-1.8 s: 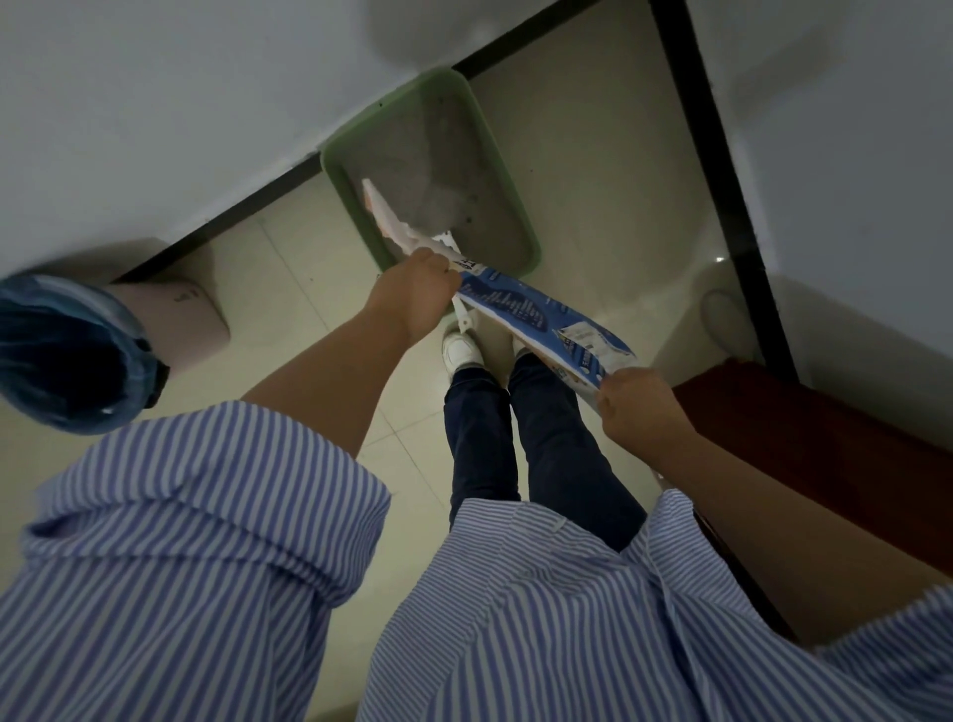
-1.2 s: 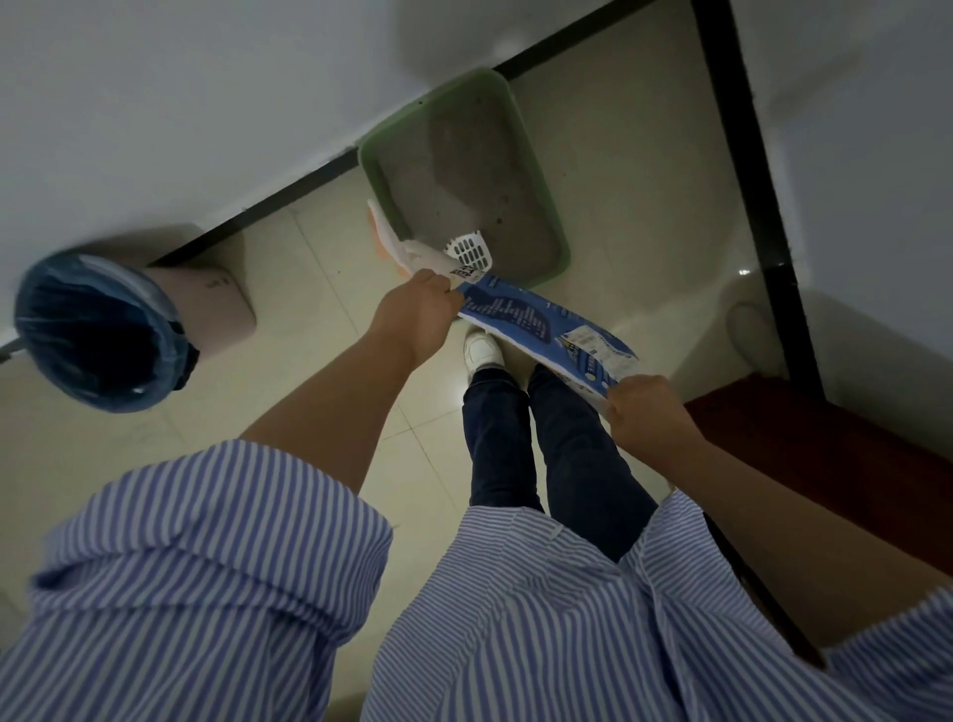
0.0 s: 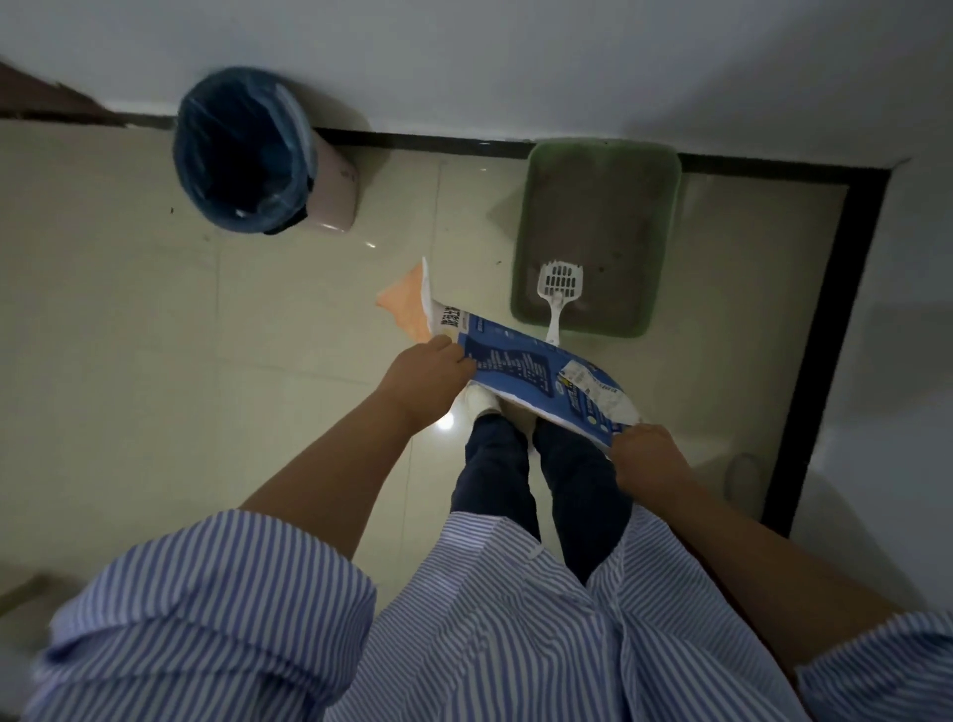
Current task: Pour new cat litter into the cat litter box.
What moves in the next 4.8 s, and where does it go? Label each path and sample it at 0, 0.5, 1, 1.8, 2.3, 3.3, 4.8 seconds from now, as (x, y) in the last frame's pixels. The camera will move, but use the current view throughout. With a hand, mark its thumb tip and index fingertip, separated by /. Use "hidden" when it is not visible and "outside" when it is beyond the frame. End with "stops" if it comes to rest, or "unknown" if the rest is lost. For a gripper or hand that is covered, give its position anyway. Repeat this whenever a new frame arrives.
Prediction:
blue and white cat litter bag: (509, 365) (409, 437) (86, 535) outside outside outside outside
left hand: (452, 366)/(471, 349) (344, 495)/(365, 474) (47, 583)/(20, 597) outside outside outside outside

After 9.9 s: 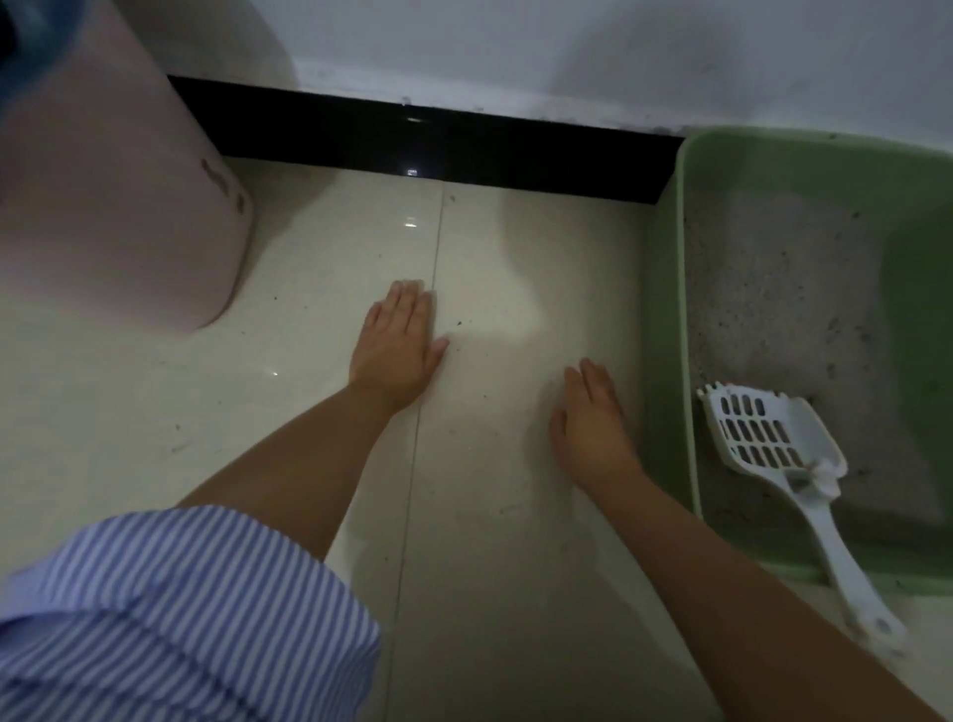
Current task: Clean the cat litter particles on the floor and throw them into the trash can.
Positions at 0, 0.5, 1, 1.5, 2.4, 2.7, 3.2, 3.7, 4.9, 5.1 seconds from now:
left hand: (446, 333)/(422, 285) (477, 386)/(468, 330) (315, 339)/(276, 304) (417, 283)/(398, 233) (441, 348)/(426, 323) (471, 350)/(459, 331) (456, 391)/(450, 354) (394, 384)/(369, 348) (211, 429)/(159, 397) (265, 433)/(230, 390)
right hand: (559, 403)/(569, 358) (544, 403)/(547, 361) (407, 344)/(422, 302) (460, 368)/(476, 359) (466, 385)/(467, 349) (510, 392)/(519, 369) (483, 424)/(499, 391) (458, 459)/(475, 426) (415, 450)/(432, 380) (424, 450)/(442, 382)

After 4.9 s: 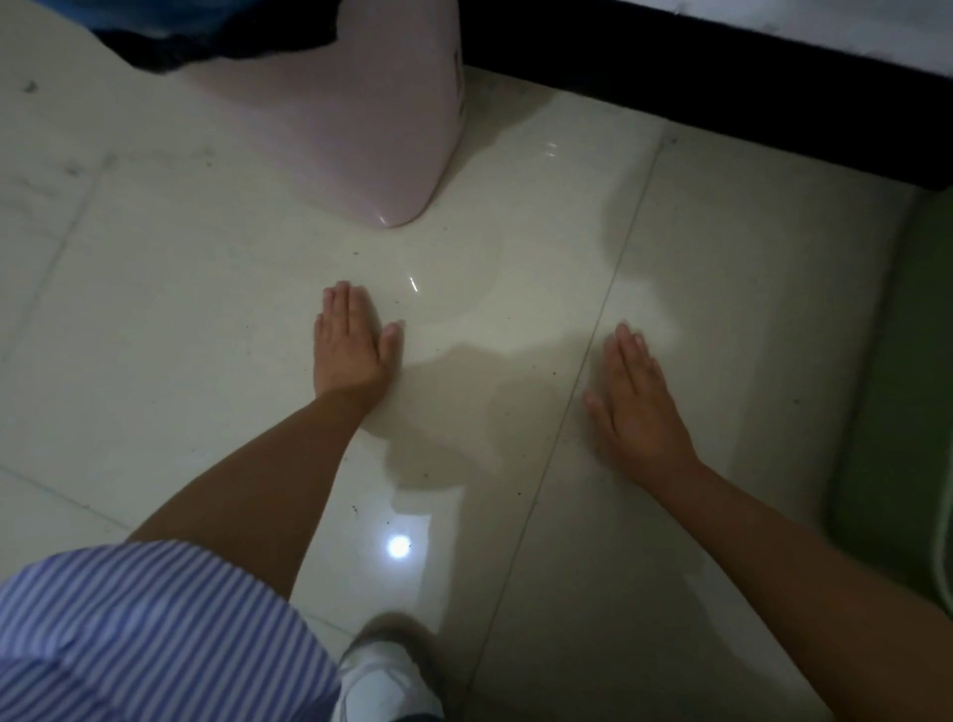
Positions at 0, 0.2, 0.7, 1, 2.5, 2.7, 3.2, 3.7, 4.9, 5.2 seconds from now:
small dark cat litter granules: hidden hidden (602, 410) (602, 412) (605, 435) (598, 452) (598, 452) hidden (562, 449) (566, 478)
left hand: (392, 325)/(349, 285) (444, 341)/(408, 294) (553, 406)/(527, 358) (553, 404)/(518, 335) (574, 410)/(562, 399) (517, 417)/(505, 411) (487, 432)/(481, 418) (499, 425)/(475, 393) (501, 426)/(478, 373) (497, 431)/(476, 388)
right hand: (592, 397)/(608, 333) (600, 399)/(616, 337) (639, 407)/(662, 355) (648, 439)/(660, 381) (620, 448)/(603, 435) (645, 415)/(633, 407) (570, 384)/(575, 377) (561, 405)/(556, 376) (570, 468)/(578, 432) (581, 488)/(596, 489)

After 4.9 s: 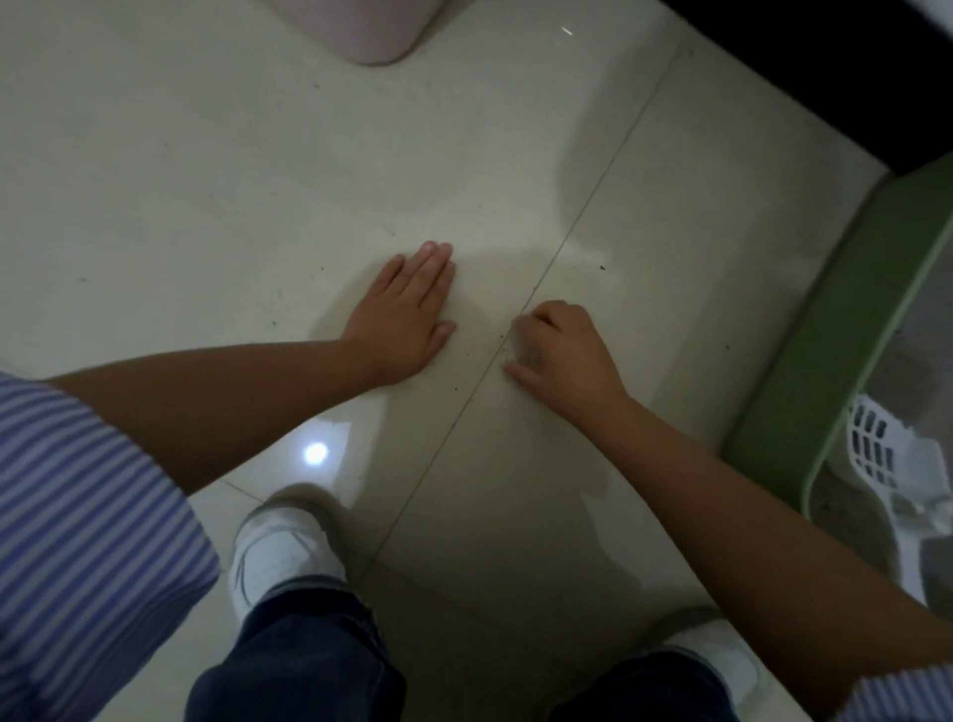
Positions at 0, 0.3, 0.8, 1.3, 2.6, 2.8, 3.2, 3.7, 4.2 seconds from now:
small dark cat litter granules: (514, 345) (511, 373) (518, 371) (522, 360) (527, 363) (523, 364) (531, 362) (527, 362) (553, 360)
left hand: (454, 318)/(439, 263) (448, 324)/(433, 279) (454, 319)/(440, 267) (455, 327)/(449, 255) (445, 315)/(480, 345) (436, 312)/(470, 341) (441, 307)/(477, 338) (429, 281)/(474, 326) (458, 303)/(493, 330)
right hand: (513, 374)/(527, 342) (520, 392)/(533, 397) (534, 374)/(537, 369) (548, 382)/(543, 391) (547, 385)/(548, 385) (555, 387)/(560, 402) (570, 382)/(575, 404) (557, 373)/(555, 373) (547, 327)/(546, 327)

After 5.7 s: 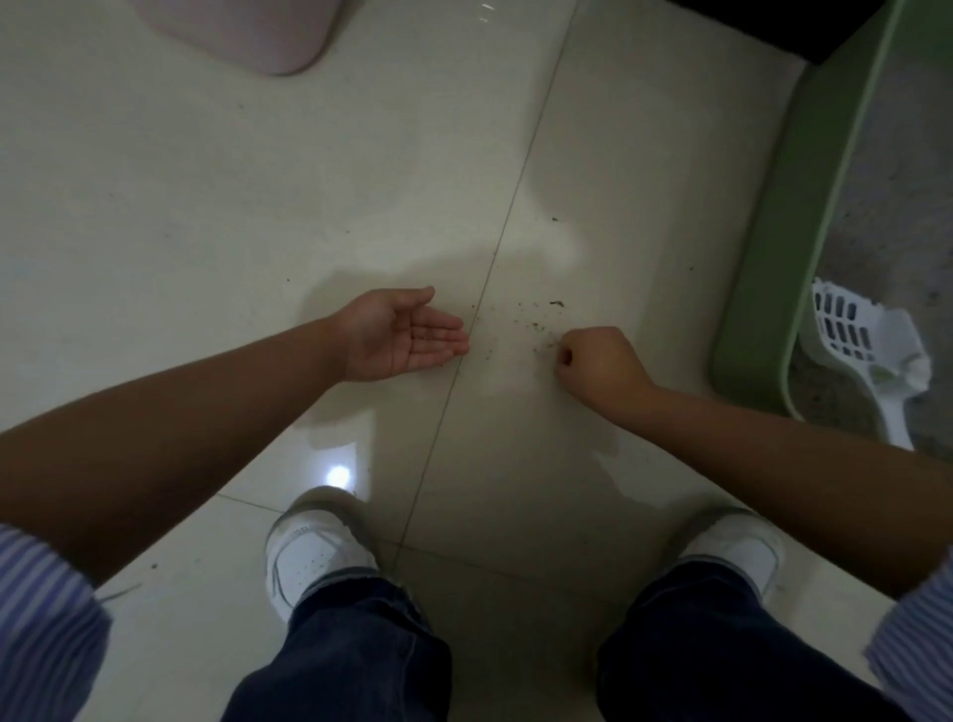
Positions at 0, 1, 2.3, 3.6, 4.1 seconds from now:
small dark cat litter granules: (542, 330) (483, 339) (536, 346) (451, 332) (432, 354)
left hand: (435, 296)/(465, 335) (421, 290)/(446, 323) (463, 319)/(479, 353) (458, 307)/(493, 332) (447, 318)/(472, 347)
right hand: (571, 351)/(567, 357) (498, 376)/(505, 382) (555, 364)/(565, 364) (474, 319)/(468, 319) (540, 354)/(550, 344)

